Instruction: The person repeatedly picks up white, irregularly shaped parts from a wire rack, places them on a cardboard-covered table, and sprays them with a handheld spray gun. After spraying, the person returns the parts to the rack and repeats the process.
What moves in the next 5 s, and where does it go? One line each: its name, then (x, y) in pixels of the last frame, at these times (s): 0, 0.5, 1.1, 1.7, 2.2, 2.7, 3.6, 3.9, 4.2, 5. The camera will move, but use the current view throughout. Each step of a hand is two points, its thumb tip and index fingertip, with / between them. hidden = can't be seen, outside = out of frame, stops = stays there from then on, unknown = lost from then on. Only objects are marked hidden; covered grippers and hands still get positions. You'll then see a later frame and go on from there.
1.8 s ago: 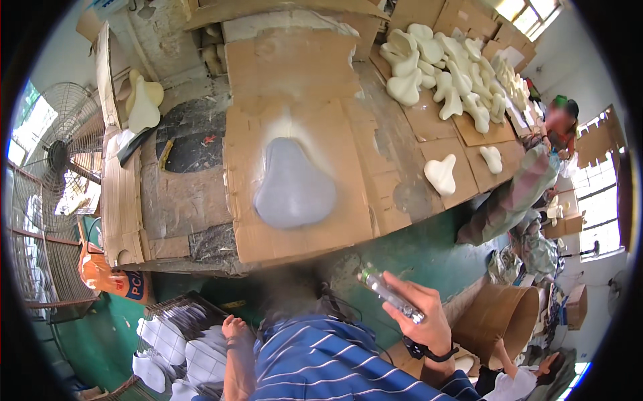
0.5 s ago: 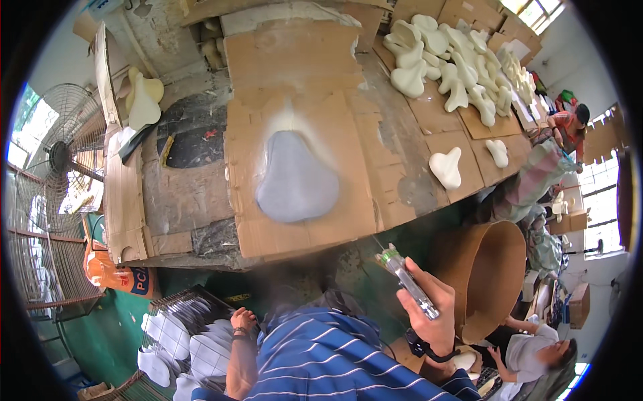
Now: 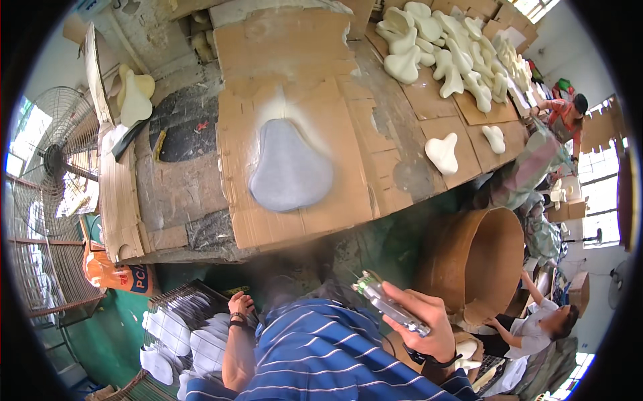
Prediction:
metal spray gun: (392, 305) (405, 292) (404, 305) (421, 293) (434, 288) (417, 276) (286, 294) (259, 306) (259, 310) (281, 313)
white saddle-shaped cover: (289, 168) (289, 168) (289, 168) (289, 168) (296, 166) (285, 99) (173, 363) (200, 373) (216, 364) (216, 364)
left hand: (244, 296)/(242, 291) (248, 299)/(246, 294) (248, 293)/(246, 289) (250, 228)/(246, 223) (261, 203)/(257, 194) (256, 101)/(254, 97) (185, 375)/(173, 366) (218, 386)/(210, 382) (243, 362)/(250, 351) (238, 353)/(241, 348)
right hand: (393, 320)/(389, 283) (401, 305)/(402, 270) (415, 317)/(407, 280) (419, 312)/(421, 273) (427, 300)/(437, 267) (411, 289)/(417, 257) (299, 300)/(271, 289) (268, 314)/(244, 299) (268, 318)/(245, 304) (288, 323)/(268, 303)

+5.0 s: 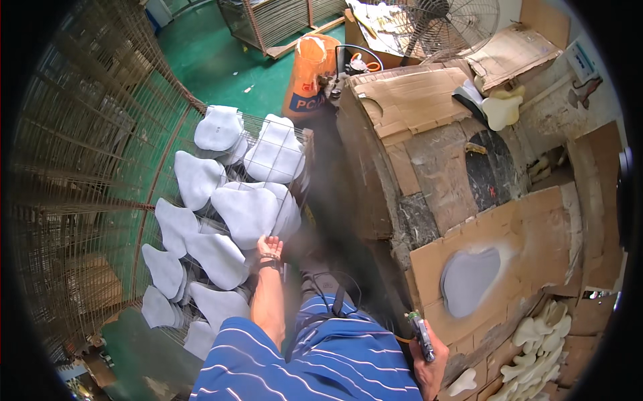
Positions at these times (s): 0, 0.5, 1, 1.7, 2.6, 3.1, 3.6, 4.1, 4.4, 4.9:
metal spray gun: (421, 336) (429, 338) (434, 352) (454, 395) (454, 390) (454, 398) (455, 400) outside outside outside
white saddle-shaped cover: (246, 213) (250, 217) (260, 210) stops
left hand: (261, 234)/(266, 236) (267, 240)/(272, 234) (293, 248)/(290, 250) (327, 234)/(328, 229) (329, 236)/(331, 234) (324, 240)/(324, 236) (332, 237)/(334, 234) (331, 241)/(330, 238) (335, 241)/(339, 238) (412, 246)/(417, 244)
right hand: (413, 343)/(424, 322) (424, 345)/(431, 326) (425, 356)/(443, 342) (445, 396)/(466, 389) (443, 392)/(468, 384) (445, 399)/(467, 393) (445, 400)/(470, 395) outside outside outside/(447, 399)

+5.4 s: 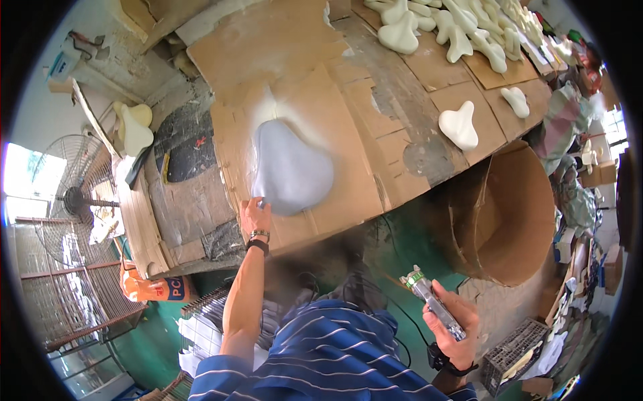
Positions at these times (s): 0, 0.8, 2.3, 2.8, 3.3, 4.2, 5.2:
metal spray gun: (434, 304) (414, 273) (243, 328) (247, 327) (252, 318) (246, 334) (244, 324)
white saddle-shaped cover: (291, 170) (279, 156) (190, 343) (202, 335) stops
white saddle-shaped cover: hidden hidden (269, 398) (269, 398) (269, 398) (286, 381) (291, 378)
left hand: (267, 207)/(259, 199) (250, 172)/(248, 160) (206, 361)/(202, 357) (247, 358)/(244, 359) (278, 350)/(277, 349) (278, 377)/(267, 380) (285, 374)/(270, 381)
right hand: (425, 317)/(435, 284) (408, 284)/(413, 251) (249, 336)/(235, 318) (253, 335)/(240, 319) (259, 324)/(244, 314) (249, 337)/(243, 332) (250, 329)/(237, 322)

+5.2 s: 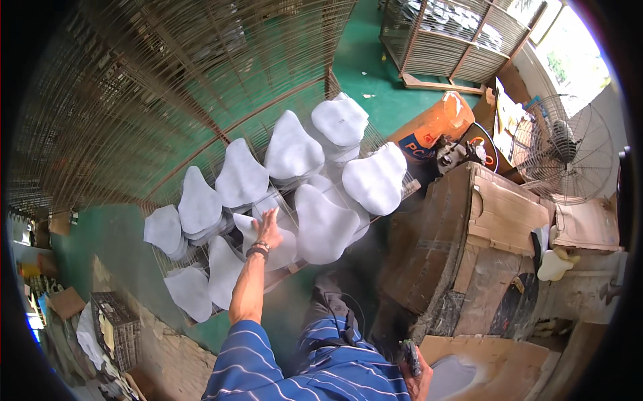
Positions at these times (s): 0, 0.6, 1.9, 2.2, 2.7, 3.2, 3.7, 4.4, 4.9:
metal spray gun: (411, 358) (411, 354) (404, 382) (396, 398) outside outside outside outside outside
wire grid rack shelf: (206, 100) (189, 87) (303, 242) (394, 259) stops
left hand: (277, 237)/(275, 208) (230, 145)/(223, 114) (308, 271)/(309, 256) (333, 282)/(335, 274) (352, 274)/(352, 276) (362, 282)/(365, 280) (354, 281)/(356, 279) (357, 288)/(359, 285) (365, 290)/(367, 288)
right hand: (404, 362)/(413, 345) (410, 364)/(410, 349) (397, 387)/(410, 376) (387, 400)/(404, 393) outside outside outside outside outside

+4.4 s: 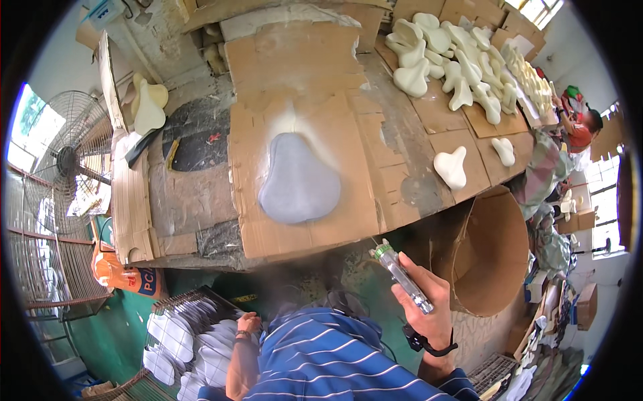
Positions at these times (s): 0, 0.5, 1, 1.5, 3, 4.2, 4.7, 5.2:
metal spray gun: (401, 277) (407, 285) (399, 298) (409, 290) (429, 287) (418, 271) (345, 299) (243, 340)
white saddle-shaped cover: (298, 181) (298, 181) (298, 181) (298, 181) (301, 181) (252, 117) (182, 297) (157, 338)
left hand: (255, 317)/(256, 312) (254, 310)/(254, 305) (257, 314)/(258, 309) (259, 312)/(259, 307) (274, 212)/(268, 203) (225, 136)/(221, 120) (194, 336)/(187, 323) (150, 361)/(145, 352)
right hand: (397, 288)/(404, 254) (400, 297)/(406, 262) (410, 308)/(401, 272) (414, 303)/(408, 267) (423, 298)/(431, 267) (414, 281)/(414, 252) (349, 306)/(332, 284) (251, 348)/(231, 330)

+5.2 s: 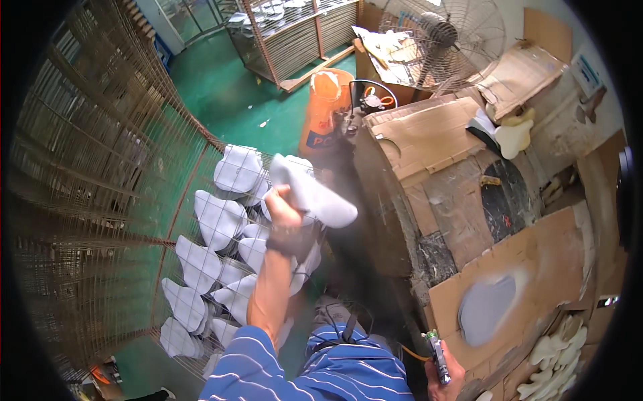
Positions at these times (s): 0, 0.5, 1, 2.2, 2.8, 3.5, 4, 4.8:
metal spray gun: (438, 357) (405, 320) (412, 340) outside outside outside outside outside
white saddle-shaped cover: (311, 193) (232, 162) (235, 169) stops
white saddle-shaped cover: (485, 310) (485, 310) (485, 310) (485, 310) (498, 317) (520, 335) stops
left hand: (280, 188)/(286, 177) (211, 176)/(220, 175) (316, 228)/(315, 223) (363, 283)/(362, 279) (450, 303)/(460, 304) (385, 285)/(394, 283) (340, 280)/(344, 280) (349, 280)/(352, 280)
right hand: (432, 364)/(441, 344) (401, 329)/(404, 307) (408, 346)/(416, 324) outside outside outside outside outside

